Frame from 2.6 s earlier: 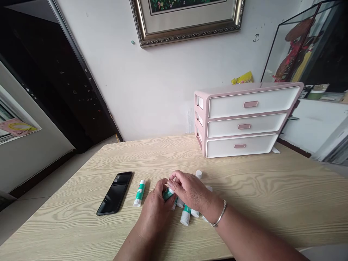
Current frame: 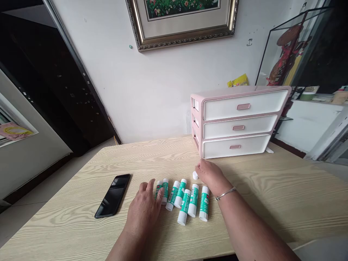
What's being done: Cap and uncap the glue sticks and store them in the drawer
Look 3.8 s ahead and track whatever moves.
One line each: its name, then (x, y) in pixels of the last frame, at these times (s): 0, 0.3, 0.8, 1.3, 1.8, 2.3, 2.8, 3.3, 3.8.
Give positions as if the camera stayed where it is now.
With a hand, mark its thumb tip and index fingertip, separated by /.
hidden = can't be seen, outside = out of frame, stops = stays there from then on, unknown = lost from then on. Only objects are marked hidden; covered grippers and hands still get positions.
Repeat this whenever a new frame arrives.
green and white glue stick: (159, 189) hidden hidden hidden (122, 201) stops
green and white glue stick: (165, 191) (165, 188) (141, 189) (132, 191) (132, 195) stops
green and white glue stick: (173, 196) (173, 196) (173, 196) (173, 196) (173, 196) (174, 191) (167, 190) (159, 187) (157, 191)
white glue stick cap: (169, 207) (169, 207) (169, 207) (169, 207) (169, 207) hidden hidden hidden (149, 185)
left hand: (160, 190)/(157, 181) (166, 188)/(163, 178) (141, 191)/(137, 184) (133, 193)/(129, 186) (159, 192)/(159, 184) (172, 197)/(172, 188) (166, 194)/(166, 187) (157, 185)/(155, 183) (156, 184)/(151, 181)
right hand: (200, 166)/(199, 168) (199, 166)/(198, 168) (198, 167)/(198, 169) (200, 167)/(199, 165) (202, 169)/(198, 167) (198, 168)/(196, 169) (198, 179)/(195, 169) (200, 175)/(198, 169) (199, 177)/(194, 171)

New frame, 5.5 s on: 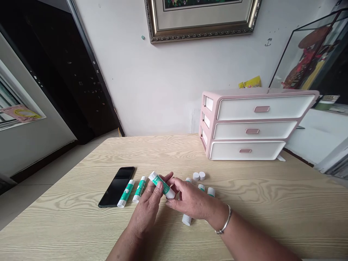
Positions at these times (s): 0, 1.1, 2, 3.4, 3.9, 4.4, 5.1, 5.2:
green and white glue stick: (162, 185) (176, 196) (152, 189) (145, 193) stops
green and white glue stick: (186, 192) (186, 192) (186, 192) (183, 187) (169, 184) (178, 193) (169, 192) (165, 189)
white glue stick cap: (170, 194) hidden hidden hidden hidden (207, 175) stops
white glue stick cap: (184, 202) (184, 202) (184, 202) hidden (170, 177) hidden hidden hidden
right hand: (169, 202)/(163, 186) (179, 181)/(173, 180) (212, 170)/(207, 166) (202, 166)/(196, 161) (183, 173)/(178, 174) (179, 178)/(175, 178) (207, 157)/(202, 156) (208, 157)/(205, 157)

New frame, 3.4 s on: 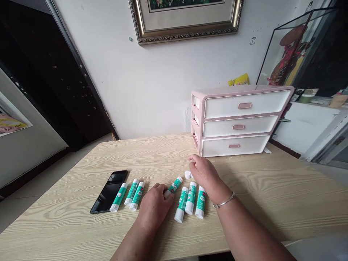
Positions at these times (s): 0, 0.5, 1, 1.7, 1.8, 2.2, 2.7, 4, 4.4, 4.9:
green and white glue stick: (174, 186) (159, 184) (168, 192) (159, 192) (156, 189) (151, 190) (150, 189) (146, 192) stops
green and white glue stick: (182, 204) (182, 204) (182, 204) (182, 204) (182, 204) (182, 204) (182, 204) (179, 194) (166, 188) (170, 190)
white glue stick cap: hidden (161, 177) hidden hidden hidden hidden (202, 169) hidden hidden (203, 174)
white glue stick cap: (179, 215) (179, 215) (179, 215) (179, 215) (179, 215) (179, 215) (179, 215) (171, 203) (157, 186) hidden
left hand: (170, 193)/(169, 194) (165, 184)/(165, 178) (177, 193)/(176, 188) (166, 190)/(165, 196) (161, 188)/(160, 193) (152, 192)/(151, 188) (150, 192)/(147, 189) (175, 200)/(176, 198) (169, 187)/(165, 184) (178, 188)/(178, 183)
right hand: (193, 164)/(187, 160) (173, 172)/(169, 173) (170, 177)/(167, 178) (196, 155)/(192, 154) (198, 154)/(195, 155) (207, 164)/(205, 162) (204, 173)/(199, 166) (183, 169)/(182, 171) (176, 176)/(175, 180) (169, 177)/(168, 181)

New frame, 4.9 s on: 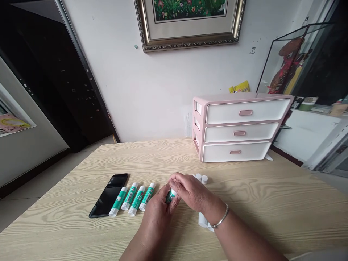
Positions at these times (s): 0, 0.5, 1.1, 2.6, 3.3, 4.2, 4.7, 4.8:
green and white glue stick: (171, 195) (174, 203) (173, 213) (157, 196) (147, 202) stops
green and white glue stick: (202, 219) (202, 219) (202, 219) (202, 219) (202, 206) (170, 193) (167, 194) (168, 197)
white glue stick cap: (202, 220) (202, 220) (202, 220) (202, 220) hidden (169, 191) (172, 187) hidden
left hand: (179, 194)/(178, 188) (185, 205)/(186, 201) (179, 215)/(174, 223) (157, 198)/(155, 191) (196, 208)/(193, 206) (178, 194)/(176, 191) (178, 192)/(178, 186) (179, 195)/(179, 189)
right hand: (170, 182)/(169, 185) (175, 190)/(165, 191) (173, 201)/(163, 206) (211, 176)/(207, 173) (205, 161)/(202, 163) (177, 181)/(175, 185) (173, 177)/(171, 184) (170, 181)/(170, 185)

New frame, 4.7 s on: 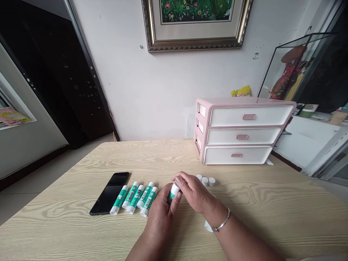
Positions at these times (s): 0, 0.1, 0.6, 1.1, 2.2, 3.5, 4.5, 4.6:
green and white glue stick: (173, 193) (174, 196) (177, 204) (168, 205) (158, 195) (156, 201) stops
green and white glue stick: (209, 224) (209, 224) (209, 224) (209, 224) (209, 224) (176, 193) (170, 221) (172, 213)
white glue stick cap: (176, 187) hidden hidden hidden (205, 175) (208, 170) stops
white glue stick cap: (213, 198) (213, 198) (213, 198) (213, 198) (213, 198) hidden (187, 185) (200, 169)
left hand: (181, 193)/(180, 187) (181, 195)/(181, 189) (191, 205)/(190, 203) (173, 205)/(171, 210) (158, 195)/(156, 190) (176, 198)/(176, 195) (179, 224)/(178, 230) (178, 216)/(177, 216)
right hand: (176, 177)/(173, 185) (173, 182)/(172, 186) (178, 190)/(168, 191) (207, 158)/(203, 158) (205, 167)/(207, 173) (180, 173)/(181, 183) (187, 175)/(181, 179) (202, 160)/(196, 160)

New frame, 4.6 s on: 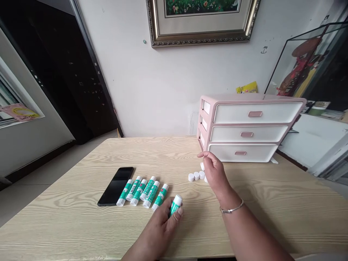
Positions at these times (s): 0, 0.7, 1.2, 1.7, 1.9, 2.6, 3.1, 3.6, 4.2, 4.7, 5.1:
green and white glue stick: (125, 193) (125, 193) (129, 186) (133, 192) (137, 187) (143, 181) (145, 184) stops
green and white glue stick: (133, 188) (133, 188) (137, 185) (146, 188) (149, 183) (157, 185) stops
green and white glue stick: (138, 193) (138, 193) (146, 191) (152, 190) (154, 188) (150, 197) (152, 195) (152, 199) (154, 194) stops
green and white glue stick: (147, 188) (147, 188) (148, 189) (156, 194) (157, 194) (157, 201) (158, 198) (159, 201) (159, 200) (162, 198) (159, 200)
green and white glue stick: (151, 194) (151, 194) (153, 193) (164, 199) (163, 202) (157, 214) (158, 213) (161, 215) (165, 219) (164, 213) (163, 212)
green and white glue stick: (160, 197) (160, 197) (158, 198) (169, 203) (172, 209) (181, 207) (184, 199) (173, 196) stops
green and white glue stick: (175, 207) (175, 198) (165, 202) (179, 206) (179, 200) (191, 196) (190, 195) (175, 193) (182, 196) stops
white glue stick cap: (202, 175) (202, 175) (202, 175) (202, 175) (202, 175) (202, 175) (202, 175) (202, 175) (201, 173) (198, 184) (198, 185)
white glue stick cap: (207, 178) (207, 178) (207, 178) (207, 178) (207, 178) (207, 178) (207, 178) (207, 178) (207, 176) (205, 186) (204, 188)
white glue stick cap: (214, 180) (214, 180) (214, 180) (214, 180) (214, 180) (214, 180) (214, 180) (214, 180) (212, 185) (210, 190) (208, 194)
white glue stick cap: (203, 166) (209, 168) (207, 172) stops
left hand: (181, 211)/(180, 210) (174, 203)/(175, 195) (152, 194)/(144, 181) (156, 204)/(160, 190) (149, 203)/(161, 190) (147, 205)/(157, 192) (158, 204)/(158, 189) (156, 206)/(156, 191) (169, 239)/(171, 202) (169, 223)/(171, 200) (165, 220)/(165, 204)
right hand: (205, 158)/(199, 158) (209, 170)/(208, 168) (172, 193)/(168, 182) (177, 213)/(167, 202) (185, 217)/(171, 212) (199, 209)/(186, 199) (186, 199)/(187, 195) (179, 187)/(175, 181) (200, 178)/(200, 171) (199, 189)/(196, 177) (202, 192)/(197, 180)

